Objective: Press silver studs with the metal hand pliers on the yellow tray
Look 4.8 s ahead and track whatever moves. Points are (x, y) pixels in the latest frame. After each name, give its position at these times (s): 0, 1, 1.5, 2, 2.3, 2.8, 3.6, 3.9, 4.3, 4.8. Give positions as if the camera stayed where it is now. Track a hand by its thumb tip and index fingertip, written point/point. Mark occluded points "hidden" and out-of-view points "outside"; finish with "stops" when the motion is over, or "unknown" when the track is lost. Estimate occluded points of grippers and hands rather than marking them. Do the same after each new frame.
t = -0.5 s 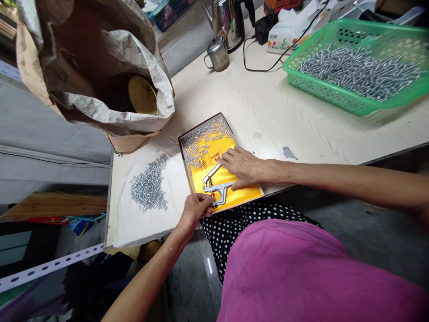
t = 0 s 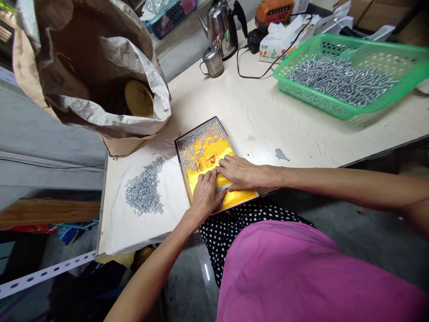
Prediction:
silver metal hand pliers: (221, 183) (217, 183) (212, 188) stops
left hand: (224, 190)/(218, 171) (224, 192)/(224, 188) (206, 195)/(202, 201) (194, 190)/(195, 194) (154, 175)/(158, 176) (154, 173)/(159, 175) (159, 172)/(161, 173) (168, 187)/(170, 190) (171, 188)/(176, 186) (207, 200)/(206, 204)
right hand: (226, 188)/(221, 172) (222, 178)/(217, 171) (221, 187)/(223, 181) (227, 188)/(229, 188) stops

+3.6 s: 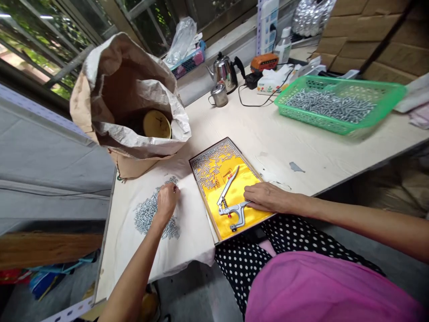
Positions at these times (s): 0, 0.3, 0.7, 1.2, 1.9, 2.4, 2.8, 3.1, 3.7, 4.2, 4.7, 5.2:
silver metal hand pliers: (232, 204) (232, 204) (232, 204) (233, 205) (233, 206) (235, 205) (235, 206) (235, 206) (235, 206) (243, 202) (241, 200) (231, 190)
left hand: (176, 191)/(177, 192) (185, 207)/(187, 211) (190, 207)/(193, 206) (232, 218)/(231, 222) (235, 218)/(234, 225) (236, 220)/(234, 227) (238, 218)/(235, 227) (238, 218)/(235, 227) (235, 221)/(234, 228) (247, 207)/(241, 189) (242, 203)/(239, 196) (245, 202)/(247, 201)
right hand: (247, 203)/(251, 204) (247, 203)/(251, 203) (247, 204)/(251, 204) (247, 202)/(250, 204) (249, 203)/(249, 206) (244, 205)/(229, 185) (248, 206)/(230, 186) (250, 205)/(231, 185) (251, 206)/(235, 186) (251, 204)/(241, 187) (246, 199)/(246, 195) (237, 169)/(238, 172)

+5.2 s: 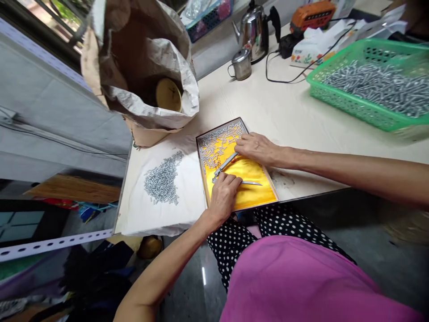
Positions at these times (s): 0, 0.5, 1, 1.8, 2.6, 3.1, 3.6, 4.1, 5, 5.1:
silver metal hand pliers: (229, 172) (226, 177) (224, 177) (231, 173) (229, 180) (229, 180) (234, 179) (238, 182) (227, 182) (227, 183)
left hand: (239, 185)/(241, 185) (184, 173)/(187, 174) (173, 166)/(177, 168) (218, 184)/(213, 185) (228, 192)/(224, 198) (228, 192)/(224, 197) (238, 191)/(232, 172) (238, 185)/(237, 182) (181, 184)/(185, 185) (176, 187)/(181, 190)
right hand: (239, 152)/(240, 155) (236, 181)/(241, 178) (237, 179)/(241, 180) (242, 171)/(243, 174) (245, 181)/(244, 184) (242, 184)/(233, 160) (239, 184)/(236, 168) (243, 178)/(243, 181) (238, 186)/(242, 182) (240, 187)/(243, 185)

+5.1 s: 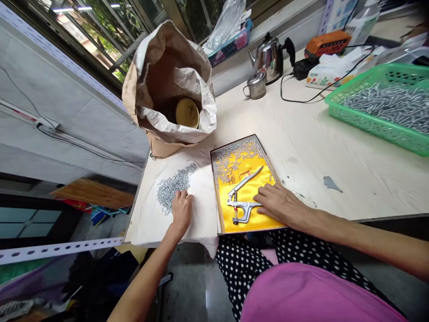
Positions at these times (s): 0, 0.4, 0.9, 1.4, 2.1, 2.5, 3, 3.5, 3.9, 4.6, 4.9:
silver metal hand pliers: (242, 199) (242, 199) (242, 199) (238, 186) (233, 179) (232, 169) (246, 198) (247, 199) (247, 200) (255, 198) (256, 201)
left hand: (190, 199)/(194, 203) (189, 202)/(191, 207) (202, 197)/(201, 200) (231, 199)/(229, 202) (216, 189)/(211, 192) (219, 193)/(215, 197) (244, 207)/(240, 217) (250, 211)/(240, 222) (248, 211)/(240, 222) (261, 206)/(253, 187) (258, 203)/(255, 200)
right hand: (257, 206)/(260, 204) (259, 204)/(261, 206) (259, 202)/(261, 205) (258, 186)/(257, 190) (253, 185)/(249, 189) (253, 178)/(247, 181) (268, 199)/(266, 204) (267, 202)/(264, 204) (261, 202)/(248, 179) (262, 206)/(261, 190) (264, 197)/(262, 198)

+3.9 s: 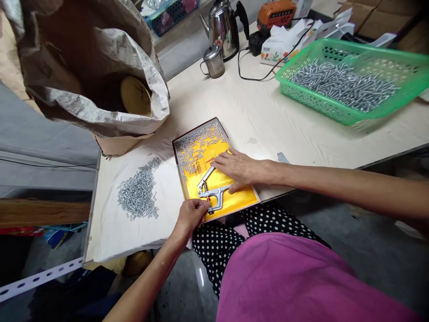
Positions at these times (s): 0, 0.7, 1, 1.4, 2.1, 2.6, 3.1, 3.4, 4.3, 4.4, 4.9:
silver metal hand pliers: (213, 188) (221, 185) (222, 188) (213, 190) (209, 175) (206, 182) (212, 187) stops
left hand: (214, 200)/(207, 212) (226, 192)/(217, 175) (223, 190)/(221, 187) (210, 186)/(204, 174) (153, 195)/(156, 197) (177, 191)/(178, 190) (206, 196)/(201, 202) (212, 197)/(207, 205) (214, 201)/(207, 209) (215, 202)/(207, 210) (218, 203)/(209, 212)
right hand: (226, 188)/(212, 167) (227, 191)/(225, 176) (227, 182)/(227, 184) (226, 189)/(224, 187) (227, 175)/(224, 179) (222, 178)/(221, 182) (225, 184)/(226, 187) stops

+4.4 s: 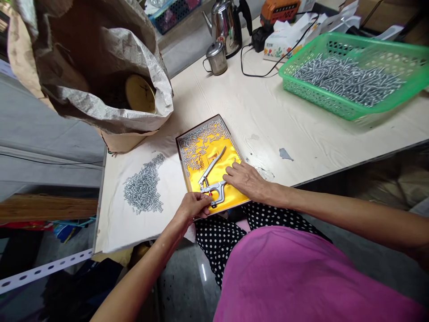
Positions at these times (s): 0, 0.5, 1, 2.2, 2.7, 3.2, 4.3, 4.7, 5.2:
left hand: (218, 197)/(210, 205) (221, 198)/(211, 207) (218, 199)/(212, 206) (217, 183)/(213, 173) (208, 200)/(207, 206) (154, 169)/(154, 168) (152, 184)/(156, 182) (184, 187)/(185, 187) (217, 198)/(210, 206)
right hand: (227, 179)/(227, 182) (228, 181)/(226, 181) (227, 182)/(214, 161) (227, 183)/(220, 172) (223, 182)/(223, 183) stops

